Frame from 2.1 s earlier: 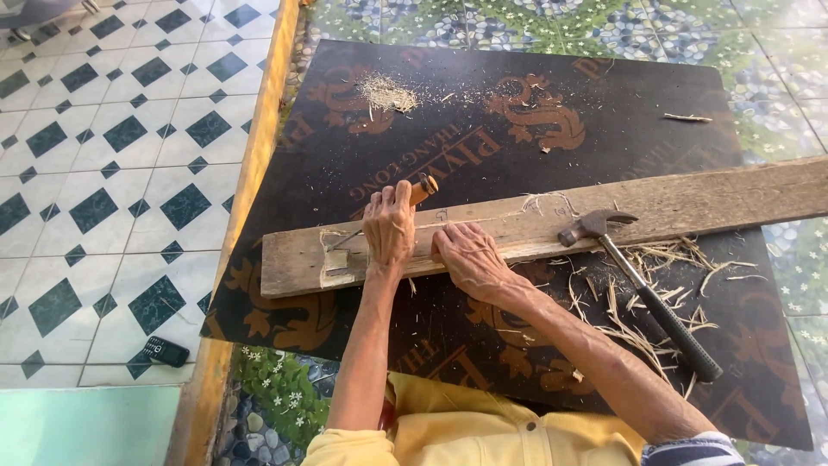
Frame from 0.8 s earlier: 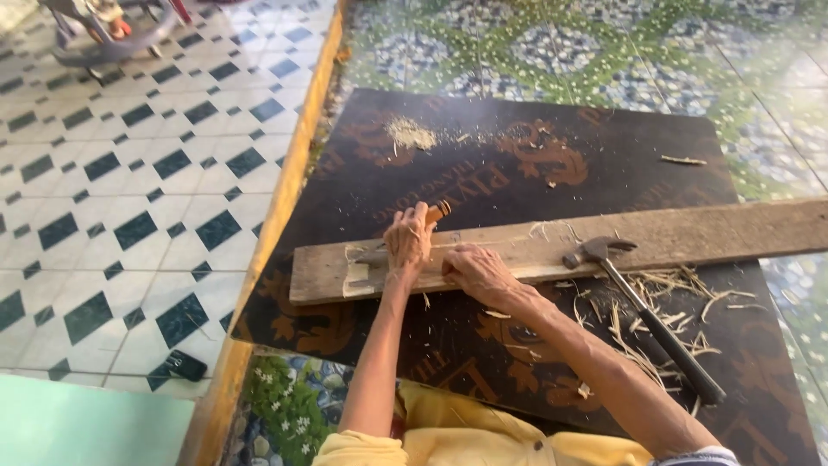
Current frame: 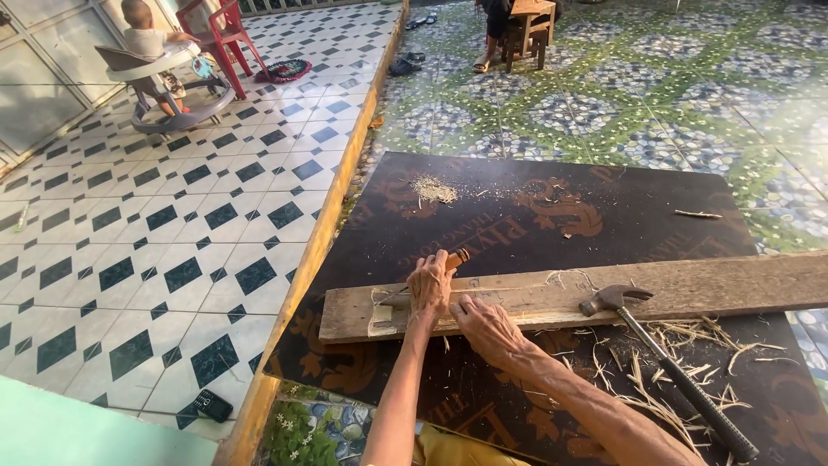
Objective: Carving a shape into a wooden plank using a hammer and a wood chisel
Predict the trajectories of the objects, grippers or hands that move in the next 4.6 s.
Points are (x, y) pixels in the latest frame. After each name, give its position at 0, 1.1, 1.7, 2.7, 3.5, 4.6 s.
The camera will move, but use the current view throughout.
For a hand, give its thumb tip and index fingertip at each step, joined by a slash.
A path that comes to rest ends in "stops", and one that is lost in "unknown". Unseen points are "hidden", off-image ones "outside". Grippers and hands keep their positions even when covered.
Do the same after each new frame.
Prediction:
right hand: (471, 319)/(461, 312) (477, 329)/(471, 321) (515, 350)/(507, 346) (524, 304)/(530, 303) (499, 339)/(491, 302) (670, 366)/(669, 347)

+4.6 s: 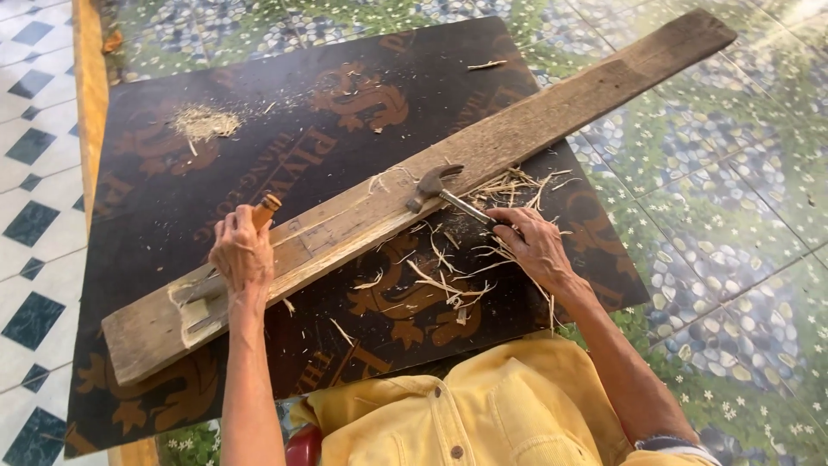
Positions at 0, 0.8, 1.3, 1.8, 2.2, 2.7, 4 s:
wood chisel with orange handle: (238, 242) (243, 243) (142, 274) (178, 262) (193, 257) (200, 258) (217, 266)
claw hammer with black grip: (492, 223) (434, 222) (470, 209) stops
left hand: (266, 222)/(256, 218) (271, 222)/(261, 217) (155, 240)/(145, 236) (183, 237)/(191, 230) (196, 230)/(209, 236) (208, 235)/(216, 241) (235, 240)/(231, 240)
right hand: (494, 228)/(489, 212) (428, 234)/(429, 222) (462, 216)/(465, 205) stops

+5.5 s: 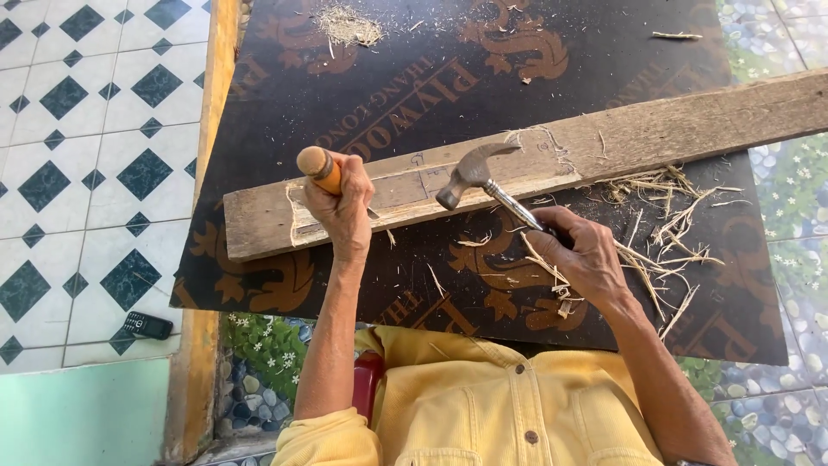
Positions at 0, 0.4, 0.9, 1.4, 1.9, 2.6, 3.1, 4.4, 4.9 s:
wood chisel with orange handle: (336, 184) (299, 184) (311, 181) (334, 187) (352, 178) (350, 182) (312, 172) (322, 184) (336, 176)
claw hammer with black grip: (534, 223) (553, 229) (552, 230) (552, 229) (540, 213) (449, 151) (462, 159) (522, 278) (521, 278)
left hand: (356, 159)/(356, 171) (309, 168)/(318, 165) (320, 158)/(313, 153) (352, 164)/(334, 160) (372, 154)/(359, 152) (371, 161)/(360, 154) (333, 152)/(331, 153) (329, 153)/(337, 168) (354, 147)/(358, 166)
right hand: (526, 232)/(531, 218) (546, 231)/(552, 223) (546, 234)/(549, 224) (545, 234)/(550, 225) (529, 226)/(536, 212) (463, 173)/(445, 153) (465, 178)/(445, 143) (515, 285)/(501, 260) (516, 285)/(502, 261)

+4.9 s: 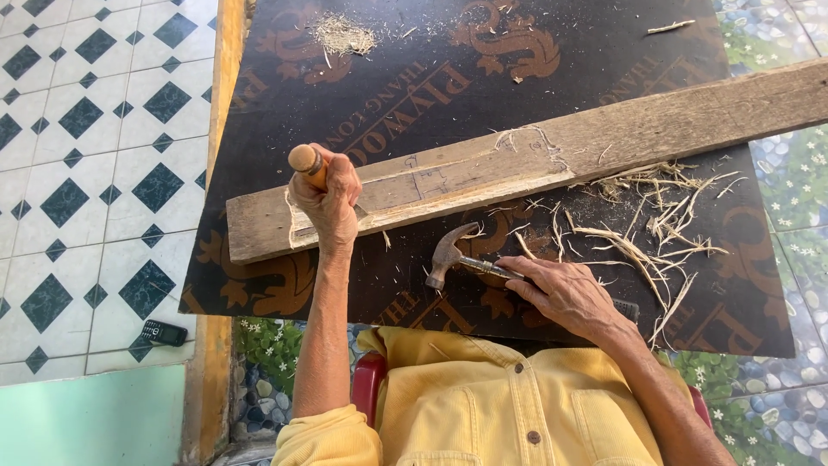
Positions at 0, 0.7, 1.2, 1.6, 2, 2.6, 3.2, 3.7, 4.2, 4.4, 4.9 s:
wood chisel with orange handle: (327, 184) (339, 177) (353, 182) (347, 185) (318, 166) (316, 177) (326, 179) (326, 178) (334, 175) (330, 177) (317, 172)
claw hammer with black grip: (516, 277) (514, 263) (449, 167) (467, 177) (522, 272) (515, 288) (470, 120) (436, 134) (427, 105) (422, 38) (495, 206)
left hand: (343, 155)/(348, 173) (367, 146)/(361, 161) (385, 148)/(374, 150) (379, 151)/(362, 183) (326, 127)/(332, 149) (329, 145)/(332, 158) (347, 151)/(339, 169) (345, 149)/(341, 162) (355, 146)/(349, 152) (352, 152)/(345, 154) (332, 141)/(336, 155)
right hand: (512, 284)/(498, 261) (514, 272)/(507, 260) (445, 175)/(426, 155) (466, 188)/(446, 172) (525, 284)/(518, 270) (509, 292)/(503, 274) (474, 137)/(446, 108) (440, 145)/(443, 142) (418, 112)/(424, 111) (437, 63)/(428, 13) (489, 221)/(481, 200)

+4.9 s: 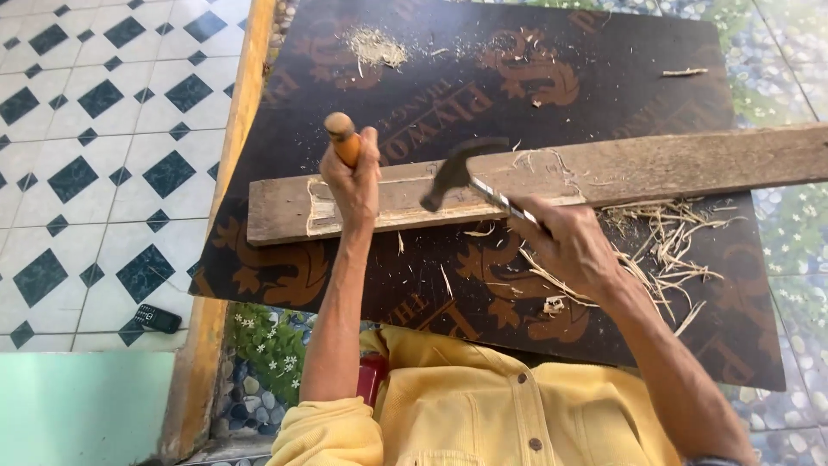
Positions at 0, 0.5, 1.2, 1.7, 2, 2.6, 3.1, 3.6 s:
wood chisel with orange handle: (352, 164) (317, 159) (364, 172) (388, 160) (371, 164) (357, 142) (377, 131) (368, 137)
claw hammer with black grip: (520, 212) (529, 284) (530, 280) (532, 281) (530, 281) (527, 279) (531, 281) (536, 285)
left hand: (370, 136)/(371, 150) (309, 118)/(325, 152) (382, 143)/(381, 166) (416, 147)/(408, 160) (395, 145)/(389, 155) (369, 112)/(371, 128) (395, 93)/(387, 111) (380, 93)/(376, 118)
right hand: (513, 226)/(506, 206) (523, 291)/(517, 269) (525, 282)/(517, 267) (525, 281)/(516, 262) (526, 284)/(517, 267) (521, 283)/(516, 262) (522, 285)/(518, 263) (527, 286)/(521, 267)

